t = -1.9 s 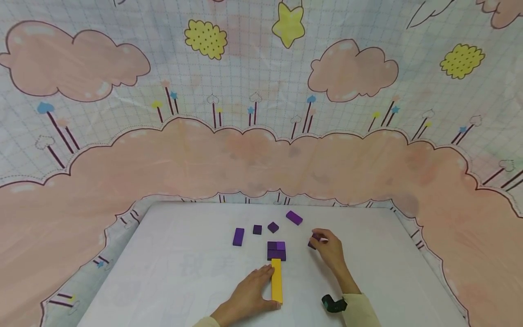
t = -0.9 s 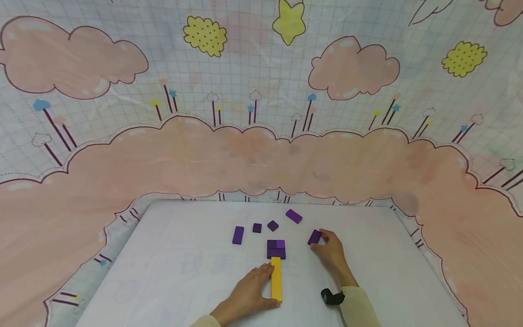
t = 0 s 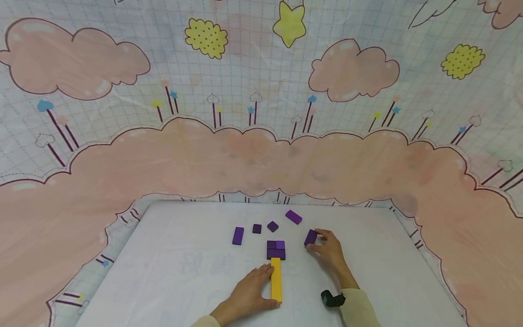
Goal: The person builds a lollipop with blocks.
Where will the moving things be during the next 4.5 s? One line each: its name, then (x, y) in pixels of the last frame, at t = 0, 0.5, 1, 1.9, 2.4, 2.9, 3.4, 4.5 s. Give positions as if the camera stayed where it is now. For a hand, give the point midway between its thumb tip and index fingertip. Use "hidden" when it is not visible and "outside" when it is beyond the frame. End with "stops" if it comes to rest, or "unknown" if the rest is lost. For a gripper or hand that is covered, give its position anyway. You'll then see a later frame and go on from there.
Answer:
dark purple rectangular block: (311, 238) (304, 237) (296, 240) (289, 240) stops
right hand: (306, 238) (300, 236) (291, 240) (284, 240) stops

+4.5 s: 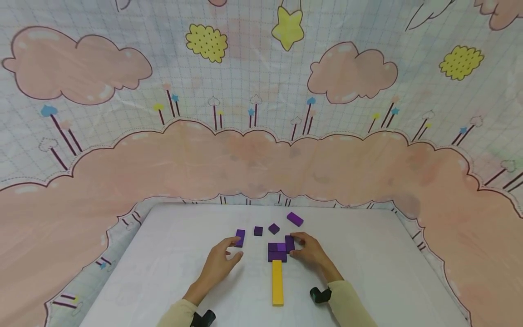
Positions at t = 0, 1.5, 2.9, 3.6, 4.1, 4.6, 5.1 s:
purple rectangular block: (239, 238) (239, 239) (239, 238) (251, 241) (256, 242) (259, 241) (262, 242)
left hand: (236, 245) (233, 237) (233, 238) (245, 242) (250, 242) (253, 241) (257, 242)

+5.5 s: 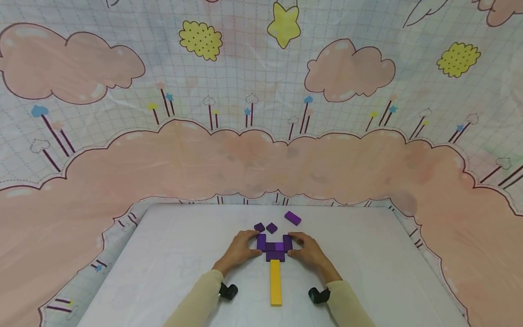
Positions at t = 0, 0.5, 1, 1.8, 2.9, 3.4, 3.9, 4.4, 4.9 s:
right hand: (283, 243) (283, 243) (282, 243) (284, 241) (270, 222) (261, 224) (257, 225) stops

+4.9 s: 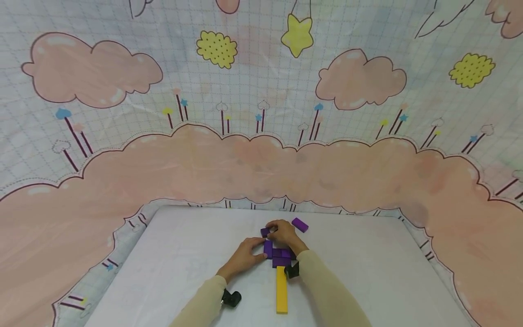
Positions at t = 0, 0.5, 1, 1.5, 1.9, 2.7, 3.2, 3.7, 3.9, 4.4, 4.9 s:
small purple square block: (266, 232) (268, 226) (272, 229) (275, 232) (278, 235) (278, 239) (278, 243) stops
right hand: (261, 231) (264, 226) (268, 228) (272, 232) (275, 235) (275, 241) (274, 242) (274, 243) (274, 242) (275, 240) (280, 234)

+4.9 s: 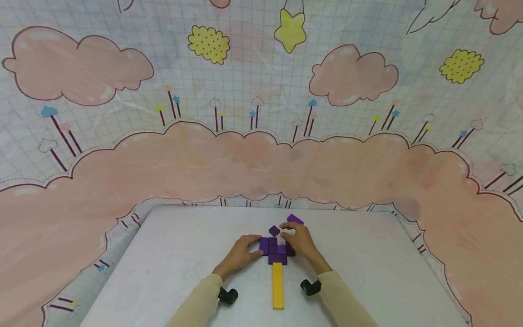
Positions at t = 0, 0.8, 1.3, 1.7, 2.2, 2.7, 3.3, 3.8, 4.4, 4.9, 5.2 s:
small purple square block: (274, 231) (274, 231) (274, 231) (274, 231) (275, 226) (275, 227) (279, 229) (281, 233) (282, 238) stops

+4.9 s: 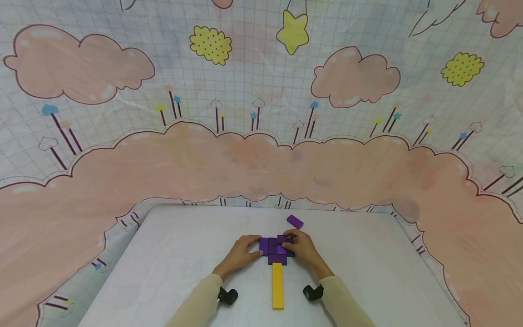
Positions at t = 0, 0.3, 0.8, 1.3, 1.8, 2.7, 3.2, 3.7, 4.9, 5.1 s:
right hand: (278, 240) (278, 240) (277, 241) (281, 234) (288, 223) (294, 223) (294, 225) stops

